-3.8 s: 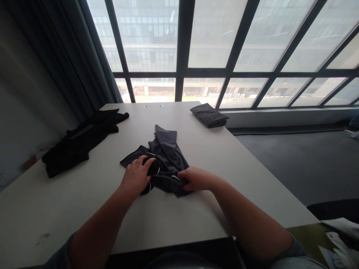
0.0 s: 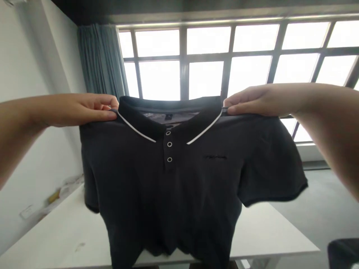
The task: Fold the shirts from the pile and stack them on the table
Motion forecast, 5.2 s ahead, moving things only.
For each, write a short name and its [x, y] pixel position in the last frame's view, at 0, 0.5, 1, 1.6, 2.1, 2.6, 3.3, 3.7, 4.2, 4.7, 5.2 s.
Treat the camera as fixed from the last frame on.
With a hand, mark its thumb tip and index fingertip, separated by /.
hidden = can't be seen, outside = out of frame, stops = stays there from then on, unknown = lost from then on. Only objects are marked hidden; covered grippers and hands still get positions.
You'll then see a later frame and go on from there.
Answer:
dark gray polo shirt: [174, 187] outside hidden hidden hidden hidden hidden hidden hidden hidden hidden
right hand: [221, 108]/[224, 107] [231, 126]/[236, 129] unknown

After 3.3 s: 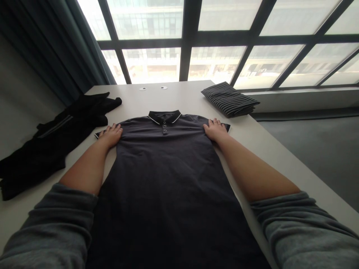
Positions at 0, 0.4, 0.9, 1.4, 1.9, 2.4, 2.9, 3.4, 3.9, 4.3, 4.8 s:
dark gray polo shirt: [166, 183] [166, 184] [166, 185] [166, 185] [166, 185] [164, 188] [165, 185] [168, 180] [169, 176] [169, 177] [166, 182]
left hand: [120, 131]/[120, 126] [110, 137]/[104, 131] [108, 136]/[97, 128] [109, 134]/[107, 130] [115, 136]/[107, 122] [133, 134]/[138, 119] [138, 133]/[131, 126] [140, 126]/[131, 123] [148, 121]/[143, 117] [141, 118]/[135, 115] [123, 218]/[128, 193]
right hand: [204, 124]/[210, 120] [217, 131]/[226, 127] [217, 129]/[221, 128] [202, 127]/[199, 119] [183, 148]/[182, 134] unknown

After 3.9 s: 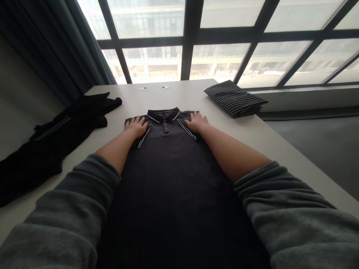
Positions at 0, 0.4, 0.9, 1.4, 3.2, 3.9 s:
dark gray polo shirt: [171, 179] [171, 180] [169, 188] [171, 197] [146, 255] [180, 182]
left hand: [148, 122]/[144, 117] [141, 119]/[135, 115] [122, 229]/[127, 201] [114, 255]/[120, 222] outside [165, 267]/[170, 229]
right hand: [183, 119]/[191, 113] [184, 119]/[189, 113] [205, 193]/[197, 170] [225, 254]/[216, 215] unknown

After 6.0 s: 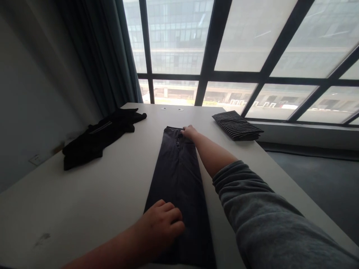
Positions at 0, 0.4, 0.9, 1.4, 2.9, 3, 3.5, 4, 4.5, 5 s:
dark gray polo shirt: [179, 183] [177, 185] [180, 182] [176, 188] [179, 178] [179, 176] [178, 176] [179, 194] [180, 196] [181, 203]
left hand: [179, 229]/[180, 231] [178, 265]/[182, 246] [173, 244]/[185, 212] [141, 258]/[159, 230] [157, 179]/[157, 176] [157, 178]/[159, 173] [179, 212]/[183, 188] [166, 149]/[163, 143] [172, 141]/[171, 136] [164, 164]/[167, 161]
right hand: [178, 133]/[182, 130] [178, 135]/[181, 129] [179, 140]/[182, 134] [192, 206]/[183, 194] [202, 185]/[202, 186] [202, 184]/[200, 179] [183, 209]/[182, 186] [194, 154]/[193, 148] [194, 143]/[195, 137] [206, 167]/[197, 162]

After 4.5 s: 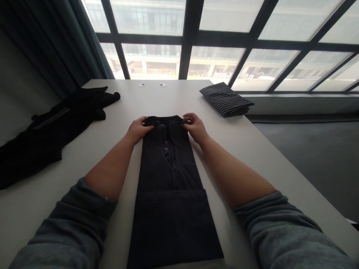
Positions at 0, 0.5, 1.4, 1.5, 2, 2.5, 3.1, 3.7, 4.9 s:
dark gray polo shirt: [171, 187] outside outside [179, 249] [175, 227] [178, 246] outside hidden outside
left hand: [155, 127]/[153, 120] [147, 158]/[150, 154] [158, 154]/[163, 147] [164, 155]/[164, 144] [158, 156]/[154, 145] [152, 157]/[150, 143] [136, 244]/[157, 237] [130, 208]/[139, 196] [176, 170]/[171, 168]
right hand: [182, 125]/[183, 118] [199, 155]/[188, 150] [187, 154]/[182, 152] [179, 155]/[176, 146] [177, 157]/[181, 142] [184, 157]/[185, 141] [215, 229]/[193, 220] [218, 201]/[213, 198] [186, 169]/[183, 167]

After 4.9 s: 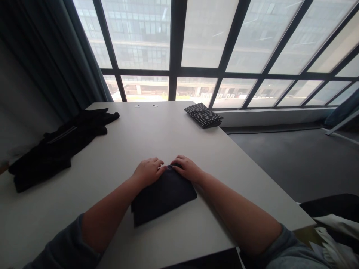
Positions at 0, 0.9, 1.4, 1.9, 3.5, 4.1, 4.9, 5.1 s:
dark gray polo shirt: [164, 194] [165, 162] [188, 85] [198, 110] [203, 113] stops
black shirt with white stripes: [63, 140] [63, 140] [63, 140] [63, 140] [81, 122] [131, 158] [136, 159] [137, 160]
left hand: [165, 167]/[162, 168] [154, 155]/[156, 160] [157, 162]/[160, 156] [162, 163]/[164, 153] [75, 93]/[76, 97] [153, 178]/[154, 174] [142, 172]/[141, 171] [152, 176]/[150, 173]
right hand: [173, 167]/[171, 166] [177, 152]/[170, 154] [199, 86]/[199, 81] [205, 117]/[208, 114] [172, 172]/[168, 166] [168, 179]/[164, 165] [179, 165]/[182, 171] [167, 182]/[166, 170]

